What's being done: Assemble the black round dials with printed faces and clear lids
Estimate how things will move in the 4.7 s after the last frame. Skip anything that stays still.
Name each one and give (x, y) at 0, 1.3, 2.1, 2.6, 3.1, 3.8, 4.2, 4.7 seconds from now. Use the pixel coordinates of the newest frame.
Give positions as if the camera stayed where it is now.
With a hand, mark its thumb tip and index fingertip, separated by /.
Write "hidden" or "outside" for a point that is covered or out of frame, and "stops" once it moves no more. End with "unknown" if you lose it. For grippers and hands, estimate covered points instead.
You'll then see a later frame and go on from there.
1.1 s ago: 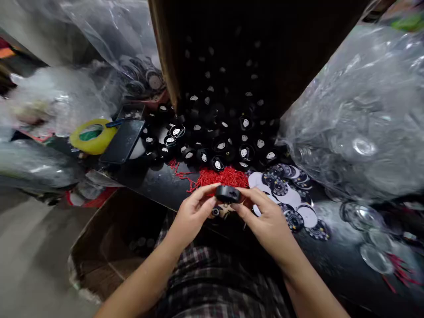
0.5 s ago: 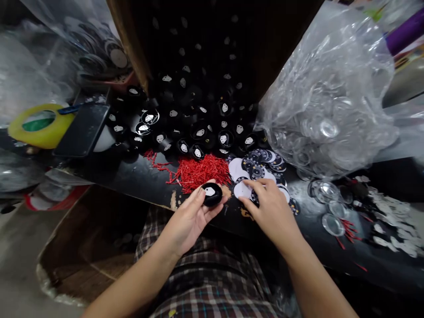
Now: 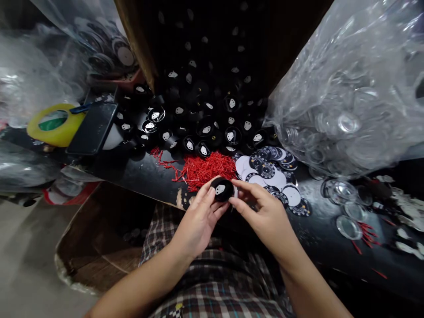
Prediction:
black round dial casing: (222, 189) (226, 206) (195, 193) (191, 183) (195, 180) (209, 183) (219, 183) (218, 187)
printed dial face: (235, 191) (228, 210) (195, 193) (192, 183) (196, 179) (210, 183) (219, 183) (222, 189)
red pointer needle: hidden hidden (218, 190) (318, 224) stops
left hand: (215, 187)/(219, 178) (232, 213)/(236, 196) (197, 193)/(200, 187) (192, 183)/(192, 172) (195, 178)/(195, 171) (207, 182)/(213, 176) (218, 186)/(219, 175) (223, 196)/(223, 183)
right hand: (233, 198)/(230, 183) (235, 208)/(233, 199) (221, 194)/(221, 198) (320, 225)/(322, 229) (228, 178)/(230, 178) (225, 192)/(227, 191) (226, 192)/(225, 198) (229, 194)/(228, 201)

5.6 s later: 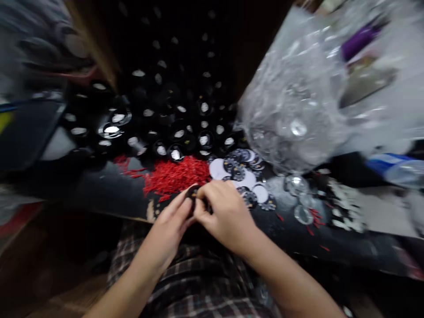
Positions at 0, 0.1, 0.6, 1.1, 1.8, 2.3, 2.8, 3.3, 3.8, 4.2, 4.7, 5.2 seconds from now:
black round dial casing: (193, 196) (195, 194) (207, 195) (206, 197) (203, 197) (214, 206) (217, 207) (213, 204) (254, 236) (244, 221) (236, 213) (228, 205)
printed dial face: (195, 193) (195, 193) (208, 195) (208, 197) (203, 196) (214, 206) (217, 206) (213, 203) (254, 235) (244, 221) (237, 214) (228, 204)
red pointer needle: (205, 196) (206, 196) (209, 196) (208, 198) (205, 196) (214, 204) (216, 205) (212, 203) (254, 234) (244, 219) (236, 212) hidden
clear round lid: hidden hidden hidden (281, 150) (215, 190) (215, 206) (218, 206) (216, 200) (315, 266) hidden hidden hidden
clear round lid: hidden hidden hidden hidden hidden hidden hidden hidden (302, 196) (302, 196) (297, 186) (229, 203)
left hand: (192, 198)/(196, 186) (194, 195)/(196, 184) (203, 198)/(205, 184) (204, 200)/(207, 185) (204, 194)/(208, 187) (207, 200)/(218, 194) (208, 200)/(219, 192) (208, 200)/(217, 196) (246, 227)/(254, 228) (240, 211)/(244, 209) (233, 206)/(234, 200) (220, 200)/(230, 201)
right hand: (201, 198)/(198, 203) (204, 197)/(202, 202) (269, 145)/(276, 134) (277, 146)/(275, 140) (217, 200)/(207, 189) (216, 177)/(209, 194) (219, 177)/(210, 196) (214, 199)/(210, 186) (320, 259)/(301, 238) (313, 274)/(298, 266) (293, 186)/(290, 180) (228, 223)/(223, 198)

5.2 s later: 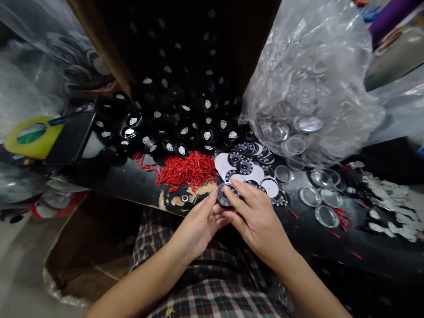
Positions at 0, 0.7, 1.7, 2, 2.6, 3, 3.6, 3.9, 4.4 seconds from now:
black round dial casing: (226, 196) (197, 216) hidden hidden hidden hidden hidden hidden hidden
clear round lid: (227, 194) (199, 215) hidden hidden hidden hidden hidden hidden hidden
black round dial casing: (182, 150) (182, 150) (172, 144) (199, 182) (208, 189) (209, 199) (183, 184) (179, 181) (188, 179)
printed dial face: hidden hidden (239, 166) (225, 182) (213, 191) (210, 203) (184, 183) (180, 180) (188, 178)
left hand: (218, 191)/(228, 192) (191, 222)/(197, 206) (173, 148)/(165, 140) (203, 184)/(199, 173) (209, 189)/(215, 180) (212, 205)/(216, 189) (184, 183)/(185, 179) (178, 181)/(178, 174) (188, 179)/(190, 172)
right hand: (225, 213)/(221, 189) (213, 193)/(210, 204) (239, 165)/(241, 164) (226, 177)/(227, 177) (216, 185)/(220, 187) (216, 199)/(216, 192) (211, 179)/(213, 183) (207, 173)/(209, 176) (206, 185)/(206, 181)

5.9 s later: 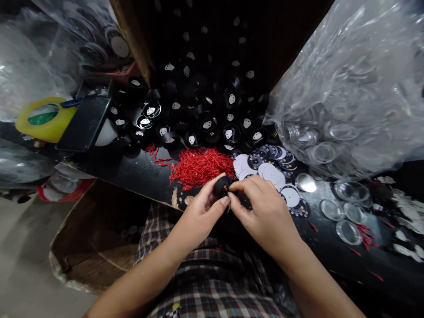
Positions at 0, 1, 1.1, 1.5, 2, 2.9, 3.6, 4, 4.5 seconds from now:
black round dial casing: (223, 187) (242, 197) (244, 195) (238, 204) (119, 227) hidden hidden hidden hidden
printed dial face: (226, 189) (244, 197) (246, 195) hidden hidden hidden hidden hidden hidden
red pointer needle: (227, 188) (244, 198) (245, 195) hidden hidden hidden hidden hidden hidden
clear round lid: (305, 183) (310, 186) (263, 196) (239, 202) (122, 226) hidden hidden hidden hidden
black round dial casing: (168, 140) (168, 140) (168, 140) (168, 140) (181, 155) (211, 191) (217, 193) (227, 185) (232, 192)
printed dial face: hidden hidden hidden hidden hidden (266, 190) (246, 183) (253, 184) (237, 193)
left hand: (228, 197)/(227, 175) (236, 192)/(244, 188) (235, 189)/(246, 189) (247, 210)/(249, 191) (138, 220)/(135, 202) (207, 186)/(211, 182) (204, 180)/(221, 177) (220, 179)/(228, 171) (231, 192)/(233, 178)
right hand: (232, 194)/(229, 193) (307, 184)/(309, 171) (273, 197)/(267, 183) (249, 185)/(245, 199) (222, 190)/(217, 201) (267, 192)/(270, 187) (252, 182)/(250, 193) (262, 187)/(262, 174) (241, 185)/(245, 186)

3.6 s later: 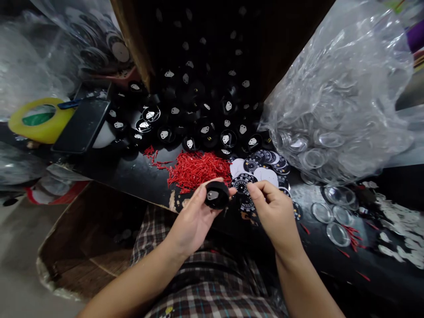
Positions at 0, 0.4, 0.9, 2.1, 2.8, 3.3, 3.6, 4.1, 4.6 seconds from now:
black round dial casing: (216, 195) (225, 188) (230, 194) (198, 195) (212, 197) (218, 189) (219, 192) stops
printed dial face: (244, 186) (250, 187) (235, 195) (199, 195) (212, 196) (219, 189) (221, 193) stops
left hand: (204, 183)/(220, 180) (219, 182)/(226, 175) (229, 195)/(231, 181) (203, 196)/(201, 187) (214, 199)/(216, 187) (218, 193)/(217, 178) (223, 199)/(222, 185) (221, 203)/(224, 187) (219, 192)/(223, 190)
right hand: (249, 185)/(247, 196) (259, 190)/(258, 178) (239, 188)/(242, 188) (222, 192)/(224, 198) (227, 200)/(227, 200) (226, 200)/(225, 204) (227, 198)/(227, 203) (227, 203)/(230, 215) (227, 194)/(224, 198)

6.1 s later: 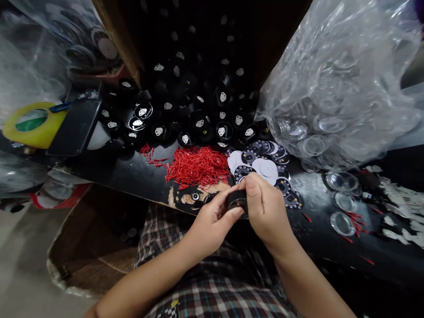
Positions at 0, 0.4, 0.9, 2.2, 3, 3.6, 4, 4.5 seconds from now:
black round dial casing: (237, 203) (173, 217) hidden hidden hidden hidden hidden hidden
clear round lid: (238, 202) (174, 217) hidden hidden hidden hidden hidden hidden
black round dial casing: (185, 139) (185, 139) (181, 138) (223, 188) (213, 208) (178, 190) (198, 187) (206, 181)
printed dial face: hidden hidden hidden (228, 191) (214, 212) (179, 189) (199, 187) (207, 180)
left hand: (242, 208)/(244, 185) (172, 217)/(177, 202) (186, 139)/(180, 128) (222, 190)/(224, 177) (213, 216)/(218, 197) (177, 191)/(178, 181) (199, 188)/(203, 183) (209, 184)/(204, 168)
right hand: (248, 179)/(241, 195) (221, 189)/(214, 195) (229, 198)/(227, 203) (230, 184)/(237, 188) (223, 208)/(222, 206) (201, 187)/(203, 190) (216, 192)/(215, 194) (223, 191)/(223, 194)

